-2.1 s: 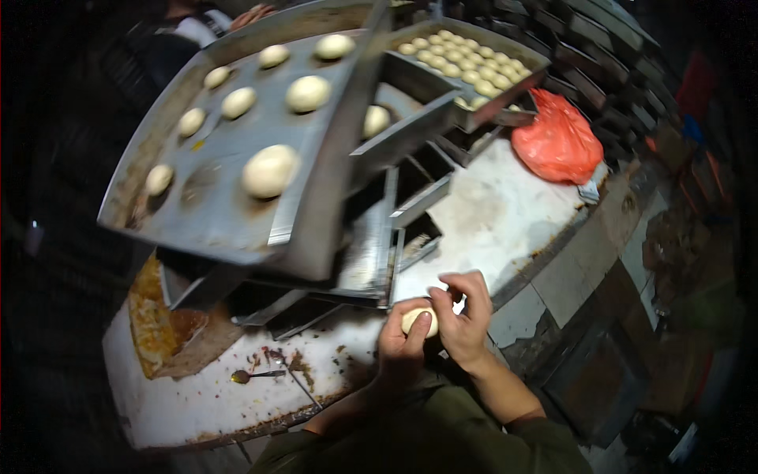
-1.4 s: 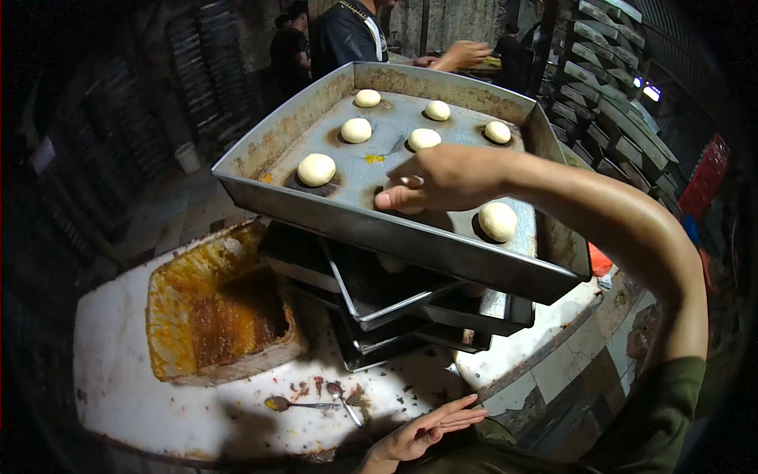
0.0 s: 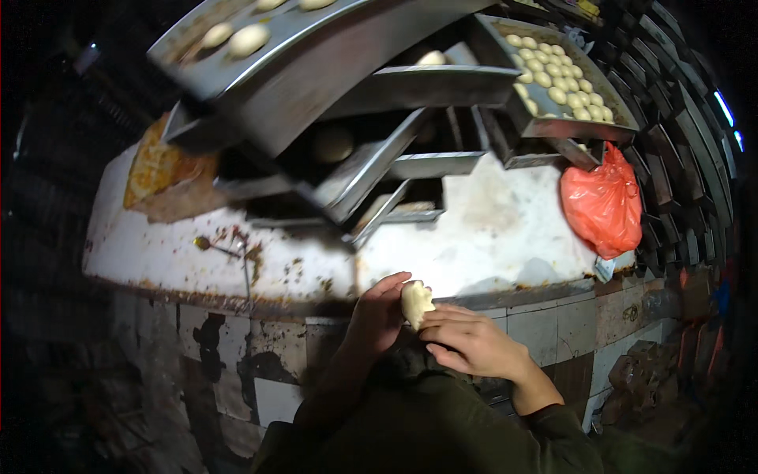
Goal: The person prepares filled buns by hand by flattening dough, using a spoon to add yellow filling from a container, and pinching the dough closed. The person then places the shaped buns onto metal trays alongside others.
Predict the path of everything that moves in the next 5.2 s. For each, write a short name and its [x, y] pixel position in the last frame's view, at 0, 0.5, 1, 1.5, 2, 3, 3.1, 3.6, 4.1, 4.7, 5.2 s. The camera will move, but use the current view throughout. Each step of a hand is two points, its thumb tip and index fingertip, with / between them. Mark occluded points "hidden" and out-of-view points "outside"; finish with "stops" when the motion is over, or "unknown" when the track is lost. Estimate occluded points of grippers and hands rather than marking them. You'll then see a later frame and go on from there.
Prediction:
pale dough bun: [415, 303] [268, 308] [192, 304] [157, 250] [160, 261] [178, 339] [179, 349] [208, 393] [291, 413] [437, 399] [370, 401]
metal spoon with yellow filling stains: [214, 246] [214, 246] [204, 249] [187, 256] [183, 247] [193, 250] stops
left hand: [399, 277]/[419, 273] [253, 359]/[255, 346] [195, 308]/[187, 299] [144, 266]/[158, 249] [154, 261]/[161, 243] [171, 330]/[169, 317] [174, 336]/[178, 328] [198, 382]/[209, 374] [283, 416]/[286, 412] [427, 383]/[439, 366] [353, 398]/[372, 384]
right hand: [432, 347]/[429, 337] [226, 360]/[224, 356] [205, 252]/[208, 250] [192, 264]/[185, 261] [172, 240]/[179, 249] [177, 339]/[177, 332] [180, 369]/[177, 360] [213, 397]/[207, 390] [302, 415]/[308, 410] [439, 416]/[447, 412] [371, 407]/[373, 405]

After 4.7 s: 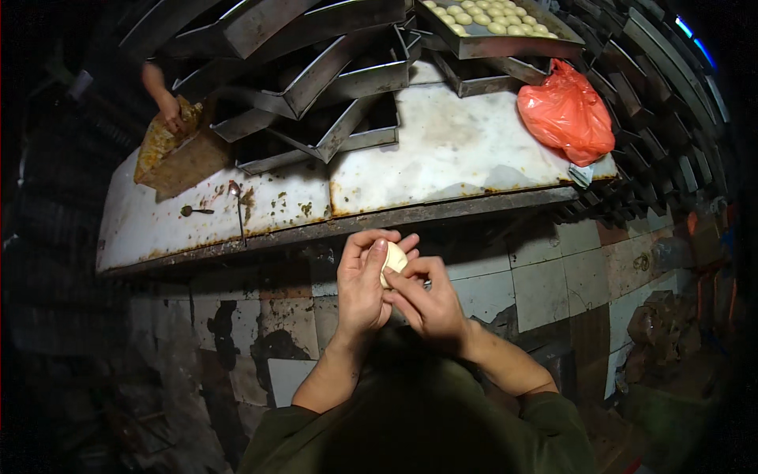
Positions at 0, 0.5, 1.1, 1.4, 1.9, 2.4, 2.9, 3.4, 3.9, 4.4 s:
pale dough bun: [392, 262] [338, 270] [271, 279] [303, 273] [374, 206] [427, 177] [384, 164] [345, 154] outside hidden
left hand: [378, 244]/[391, 230] [312, 270]/[330, 255] [250, 275]/[258, 261] [273, 268]/[289, 252] [367, 191]/[370, 178] [429, 157]/[441, 151] [383, 148]/[393, 137] [316, 162]/[359, 187] [254, 181]/[292, 166] [299, 231]/[328, 223]
right hand: [397, 283]/[402, 273] [330, 281]/[329, 273] [260, 297]/[254, 288] [292, 269]/[297, 262] [386, 225]/[383, 208] [436, 173]/[447, 167] [389, 147]/[397, 141] [350, 174]/[349, 146] outside outside

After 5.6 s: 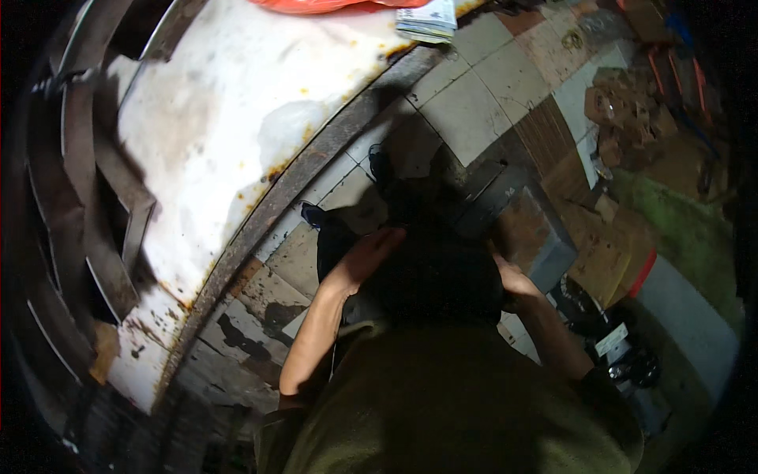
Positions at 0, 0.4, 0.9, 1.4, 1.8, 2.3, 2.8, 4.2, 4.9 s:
pale dough bun: hidden hidden hidden hidden hidden [255, 367] [211, 376] [116, 381] [170, 403]
metal spoon with yellow filling stains: [138, 352] [138, 352] [138, 352] [138, 352] [138, 352] [138, 352] [135, 348] [121, 373] [139, 349]
left hand: [399, 230]/[405, 227] [381, 262]/[373, 272] [421, 282]/[404, 266] [345, 247]/[369, 219] [219, 292]/[224, 262] [258, 384]/[237, 370] [211, 392]/[203, 378] [122, 401]/[112, 382] [171, 408]/[165, 400]
right hand: [483, 249]/[488, 249] [462, 265]/[462, 256] [446, 296]/[448, 297] unknown

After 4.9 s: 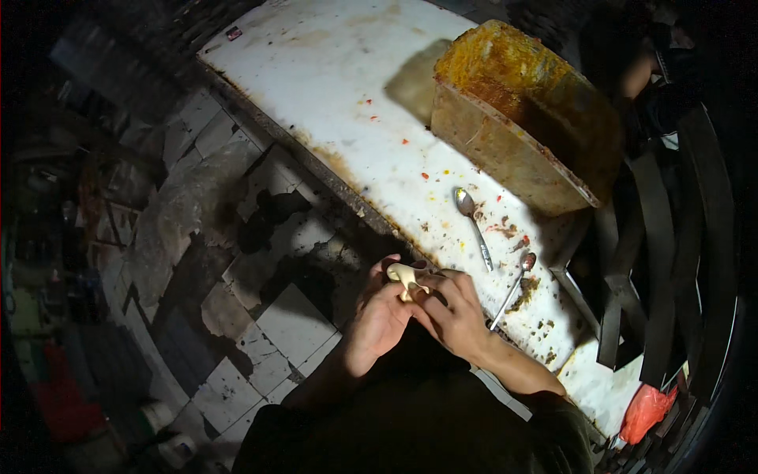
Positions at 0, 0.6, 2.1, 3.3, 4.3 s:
pale dough bun: [404, 280] [410, 405] [569, 443] [582, 403] hidden
left hand: [399, 283]/[395, 255] [392, 422]/[408, 416] [581, 458]/[590, 444] [614, 420]/[619, 403] [699, 385]/[709, 357]
right hand: [411, 306]/[421, 290] [405, 423]/[419, 420] [573, 466]/[581, 463] [592, 411]/[610, 403] unknown

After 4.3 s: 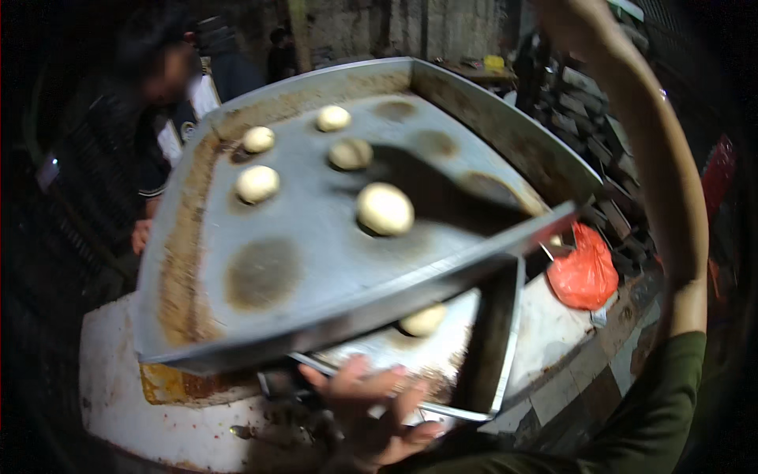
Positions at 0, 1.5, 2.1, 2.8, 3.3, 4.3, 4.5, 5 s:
pale dough bun: hidden outside outside [160, 426] [162, 420] outside outside outside
metal spoon with yellow filling stains: [253, 435] [253, 435] [253, 438] [212, 423] [177, 406] [253, 436] stops
left hand: [446, 417]/[417, 384] outside outside [148, 443]/[169, 425] [145, 440]/[169, 416] outside outside outside
right hand: outside outside [263, 438]/[259, 430] [205, 350]/[212, 349] [189, 419]/[179, 410] outside outside outside

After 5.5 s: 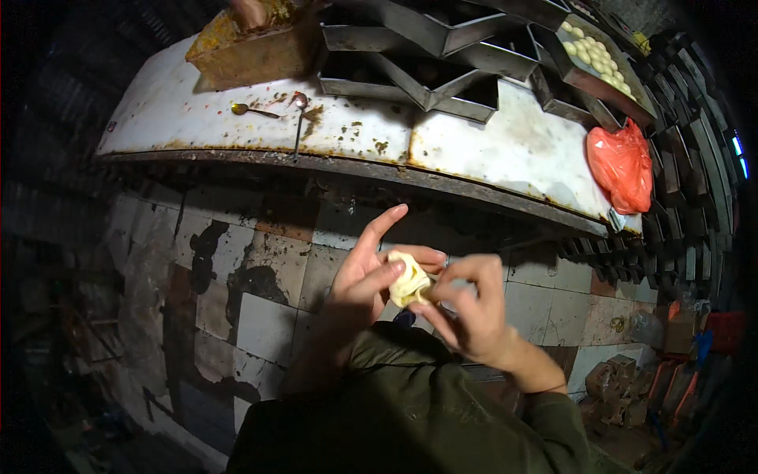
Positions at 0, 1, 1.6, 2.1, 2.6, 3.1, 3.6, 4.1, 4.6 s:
pale dough bun: [407, 280] [332, 161] [450, 133] [462, 144] [365, 193] [305, 232] [430, 184] [514, 143] [515, 143]
left hand: [394, 251]/[401, 212] [328, 155]/[356, 146] [454, 141]/[454, 127] [451, 124]/[449, 125] [356, 202]/[365, 183] [301, 245]/[316, 229] [437, 211]/[457, 185] [516, 137]/[513, 126] [509, 134]/[512, 128]
right hand: [418, 309]/[429, 286] [335, 177]/[338, 158] [449, 152]/[455, 133] [464, 161]/[473, 150] [362, 212]/[375, 196] [317, 245]/[324, 231] [435, 200]/[440, 187] [515, 173]/[525, 157] [514, 159]/[519, 151]

